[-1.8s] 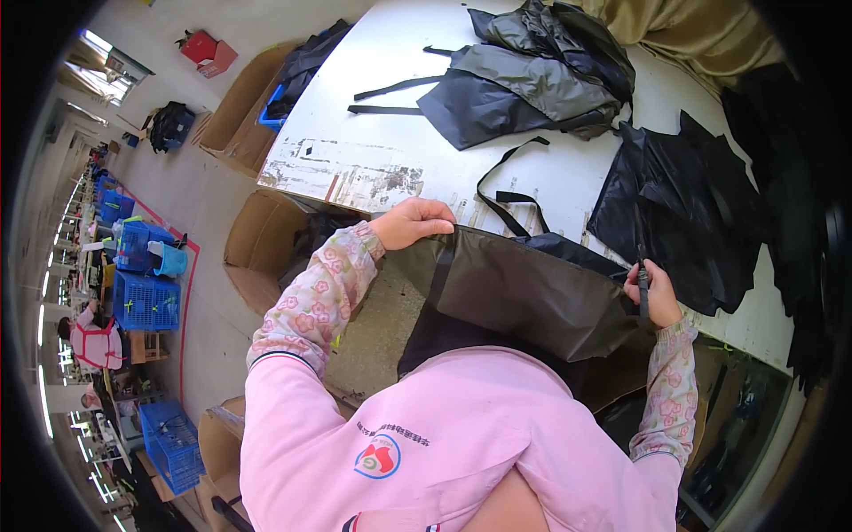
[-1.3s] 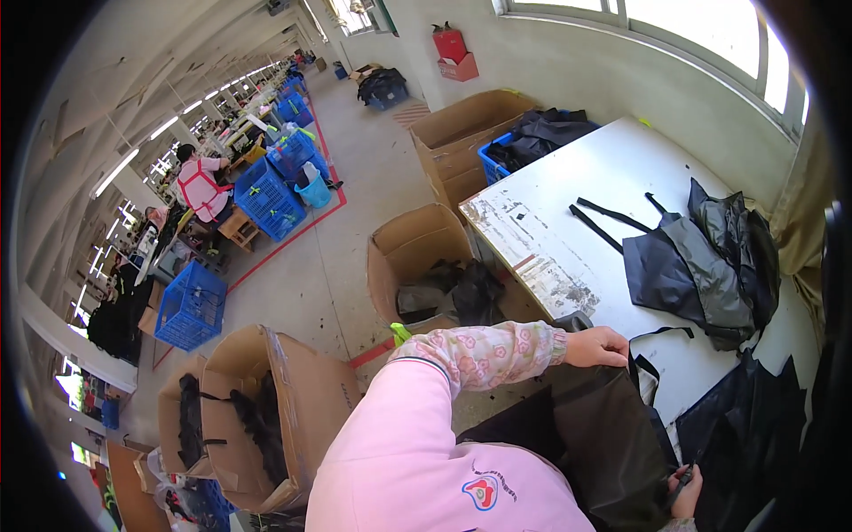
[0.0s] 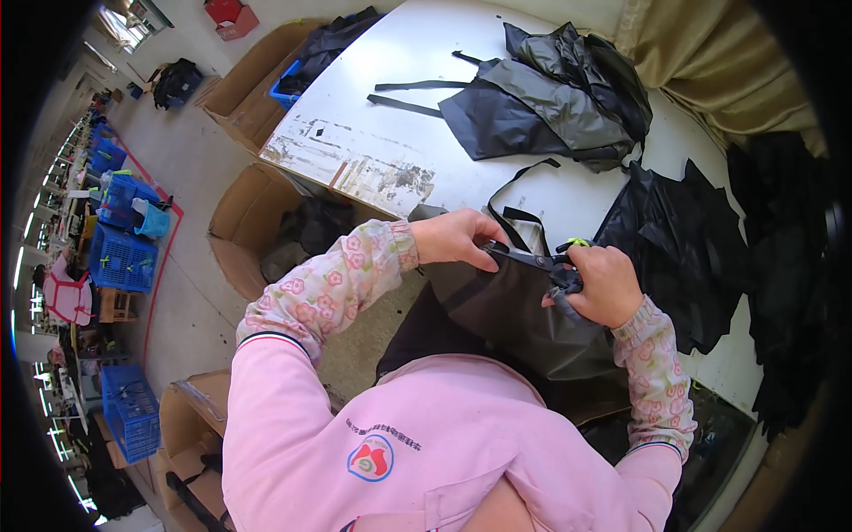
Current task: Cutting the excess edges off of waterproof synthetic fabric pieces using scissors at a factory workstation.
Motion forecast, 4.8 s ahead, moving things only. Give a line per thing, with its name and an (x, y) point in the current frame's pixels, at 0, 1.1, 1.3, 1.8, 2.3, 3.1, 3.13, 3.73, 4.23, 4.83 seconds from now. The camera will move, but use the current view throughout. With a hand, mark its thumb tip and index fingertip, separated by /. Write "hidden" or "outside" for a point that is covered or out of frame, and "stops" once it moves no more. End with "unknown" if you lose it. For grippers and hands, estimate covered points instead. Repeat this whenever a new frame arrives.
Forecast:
black scissors with wrapped handles: (549, 266) (550, 281) (549, 280) (604, 272) (696, 221) (618, 321) (619, 322) (610, 180) (550, 152) (628, 261)
olive and black fabric piece with straps: (519, 306) (520, 314) (520, 314) (535, 304) (597, 232) (576, 241) (579, 241) (247, 193) (251, 247) hidden
olive and black fabric piece with straps: (532, 114) (532, 114) (532, 114) (532, 114) (532, 114) (532, 114) (532, 114) (532, 114) (532, 114) (563, 113)
left hand: (495, 272)/(505, 259) (501, 285)/(508, 273) (500, 285)/(510, 272) (487, 262)/(502, 250) (514, 104)/(519, 85) (445, 220)/(451, 205) (443, 215)/(447, 203) (160, 253)/(152, 253) (401, 178)/(402, 146) (539, 82)/(546, 66)
right hand: (548, 300)/(582, 271) (551, 316)/(582, 292) (551, 317)/(582, 291) (595, 300)/(611, 289) (682, 233)/(694, 224) (610, 337)/(622, 320) (609, 336)/(622, 322) (597, 190)/(615, 184) (550, 167)/(560, 157) (596, 264)/(607, 266)

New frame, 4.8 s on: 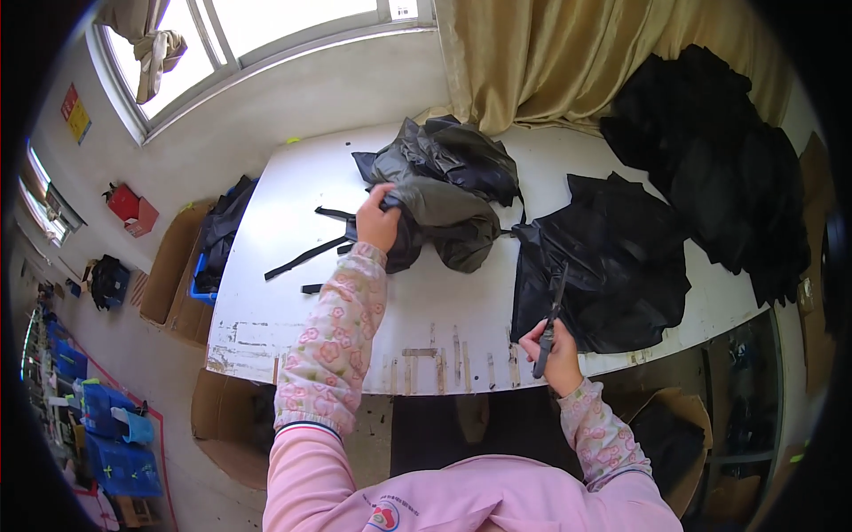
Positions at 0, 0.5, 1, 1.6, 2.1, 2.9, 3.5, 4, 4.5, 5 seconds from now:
black scissors with wrapped handles: (551, 321) (491, 239) (633, 233) (569, 367) (565, 352) (580, 344) (555, 368) (565, 387) (562, 397) (562, 396)
olive and black fabric piece with straps: (433, 221) (391, 210) (420, 337) (429, 349) (429, 361) (432, 368) (405, 348) stops
left hand: (397, 208)/(397, 189) (295, 139)/(291, 116) (351, 405)/(348, 364) (428, 366)/(433, 350) (386, 330)/(382, 326) (390, 346)/(384, 337) (483, 374)/(486, 350) (523, 391)/(528, 386) stops
right hand: (523, 342)/(535, 336) (450, 262)/(461, 248) (593, 285)/(610, 258) (567, 381)/(570, 369) (548, 384)/(557, 371) (566, 371)/(573, 361) (541, 387)/(548, 373) (562, 410)/(587, 386) (560, 422)/(584, 399) (568, 415)/(585, 402)

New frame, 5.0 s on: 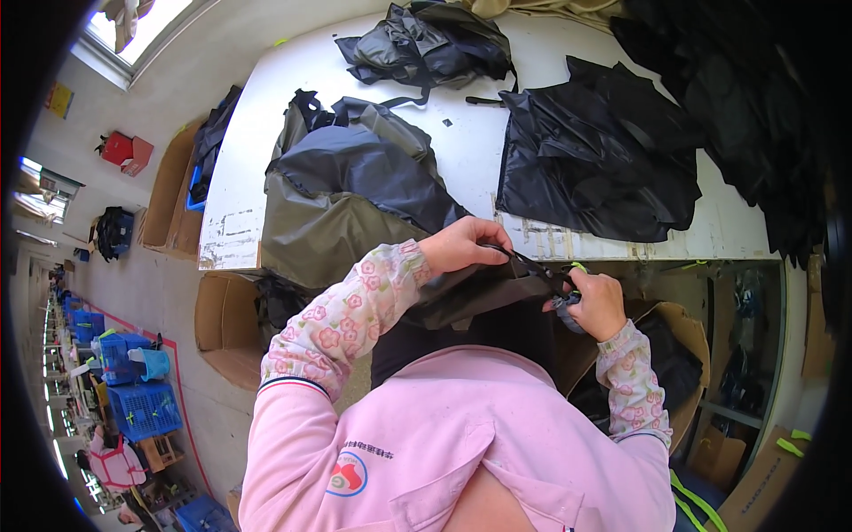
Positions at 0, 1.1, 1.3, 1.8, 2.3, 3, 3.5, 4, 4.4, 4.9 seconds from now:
black scissors with wrapped handles: (551, 279) (601, 261) (549, 328) (603, 305) (636, 256) (631, 257) (631, 258) (625, 256) (605, 251) (482, 258)
olive and black fabric piece with straps: (373, 213) (448, 285) (449, 295) (452, 268) (450, 250) (474, 262) (468, 266) (475, 282) (470, 279) (415, 298)
left hand: (505, 263)/(510, 257) (321, 285)/(298, 268) (412, 344)/(431, 288) (345, 231)/(354, 210) (341, 186)/(330, 170) (363, 228)/(355, 224) (385, 291)/(381, 256) (376, 268)/(382, 260) (380, 259)/(386, 250) (401, 267)/(407, 253)
right hand: (557, 303)/(577, 290) (569, 292)/(584, 283) (537, 348)/(550, 333) (586, 308)/(595, 302) (632, 267)/(635, 252) (625, 265)/(631, 254) (629, 272)/(633, 255) (623, 272)/(627, 258) (587, 269)/(610, 249) (484, 293)/(509, 256)

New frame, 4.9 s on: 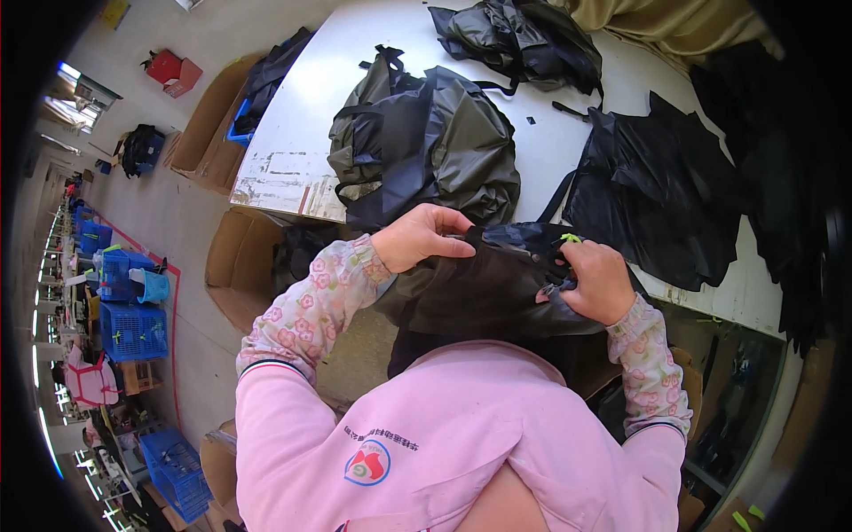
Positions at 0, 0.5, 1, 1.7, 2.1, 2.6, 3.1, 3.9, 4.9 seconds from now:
black scissors with wrapped handles: (547, 262) (539, 263) (541, 266) (489, 191) (500, 189) (644, 184) (784, 235) (623, 199) (679, 155)
olive and black fabric piece with straps: (486, 286) (483, 294) (485, 295) (218, 217) (244, 248) hidden hidden hidden hidden
olive and black fabric piece with straps: (446, 149) (446, 149) (446, 149) (446, 149) (436, 149) (564, 172) (586, 154) (488, 229) (488, 211)
left hand: (467, 251)/(475, 238) (482, 262)/(489, 249) (485, 267)/(489, 257) (128, 260)/(123, 258) (378, 187)/(385, 161) (517, 142)/(511, 126) (394, 104)/(383, 95) (430, 211)/(435, 191) (423, 104)/(418, 90)
right hand: (541, 297)/(572, 268) (537, 300)/(567, 270) (542, 297)/(571, 273) (485, 216)/(505, 198) (504, 214)/(510, 196) (620, 188)/(625, 179) (735, 201)/(753, 202) (607, 211)/(619, 201) (664, 179)/(678, 172)

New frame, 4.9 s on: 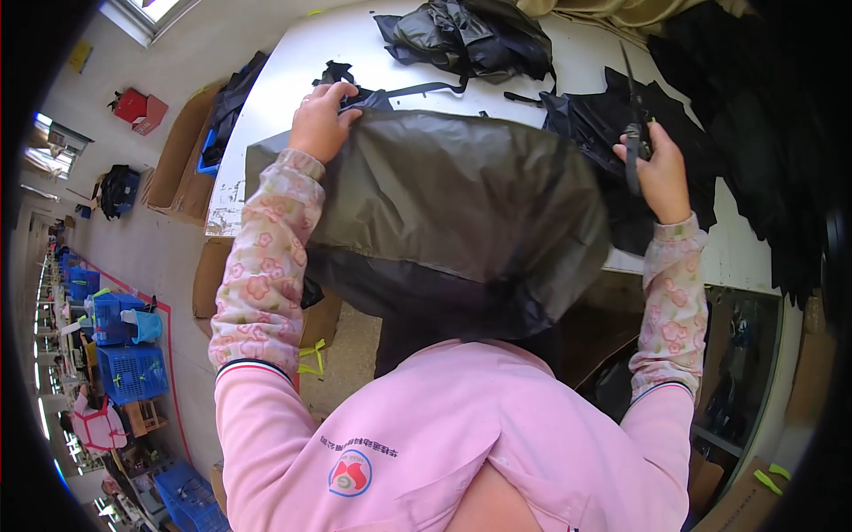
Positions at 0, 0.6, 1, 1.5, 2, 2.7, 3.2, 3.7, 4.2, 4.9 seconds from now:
black scissors with wrapped handles: (635, 128) (528, 266) (552, 268) (582, 249) (579, 275) (564, 273) (567, 275) (567, 274) (572, 271) (497, 181)
olive and black fabric piece with straps: (446, 213) (423, 205) (407, 208) (419, 208) (424, 211) (423, 208) (426, 211) (427, 213) (428, 214) (191, 299)
left hand: (370, 117)/(364, 104) (467, 269)/(478, 251) (477, 264)/(479, 255) (469, 252)/(480, 236) (501, 259)/(500, 252) (513, 262)/(513, 251) (514, 265)/(514, 255) (515, 268)/(517, 259) (516, 270)/(518, 261) (115, 296)/(106, 286)
right hand: (622, 154)/(636, 146) (530, 288)/(542, 269) (544, 286)/(555, 270) (555, 274)/(568, 265) (563, 289)/(587, 275) (588, 294)/(595, 278) (593, 293)/(599, 280) (593, 290)/(601, 279) (594, 286)/(604, 275) (473, 200)/(489, 192)

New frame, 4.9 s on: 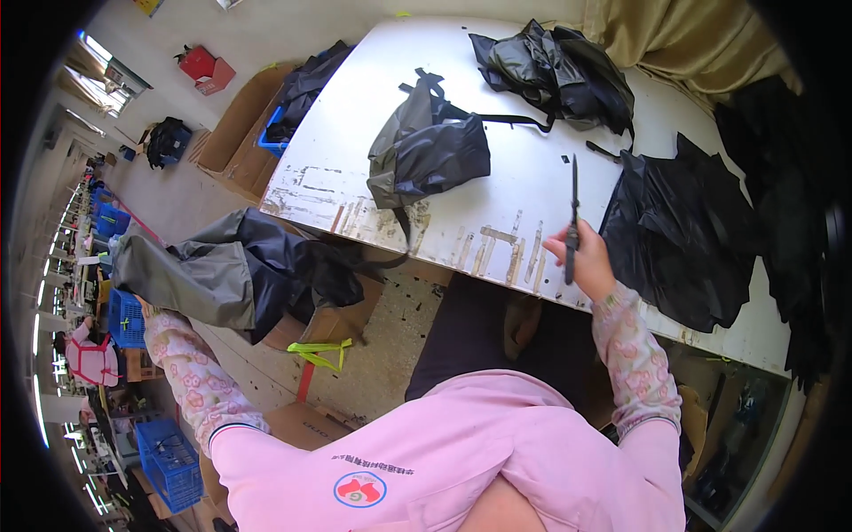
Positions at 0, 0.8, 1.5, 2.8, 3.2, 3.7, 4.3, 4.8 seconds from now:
black scissors with wrapped handles: (574, 229) (602, 271) (746, 265) (621, 304) (669, 302) (619, 306) (580, 278) (549, 280)
olive and black fabric piece with straps: (233, 273) (277, 281) hidden hidden hidden hidden hidden hidden
olive and black fabric piece with straps: (426, 150) (486, 229) (598, 291) (513, 268) (525, 271) (501, 262) (491, 286) (475, 290)
left hand: (149, 248)/(141, 235) (465, 172)/(444, 139) (610, 254)/(614, 233) (456, 252)/(456, 240) (442, 229)/(439, 216) (463, 245)/(468, 234) (485, 264)/(485, 259) (489, 275)/(490, 266)
right hand: (548, 242)/(563, 238) (568, 304)/(585, 289) (695, 277)/(719, 262) (618, 324)/(623, 303) (648, 311)/(659, 306) (623, 324)/(625, 306) (573, 307)/(600, 279) (550, 313)/(577, 280)

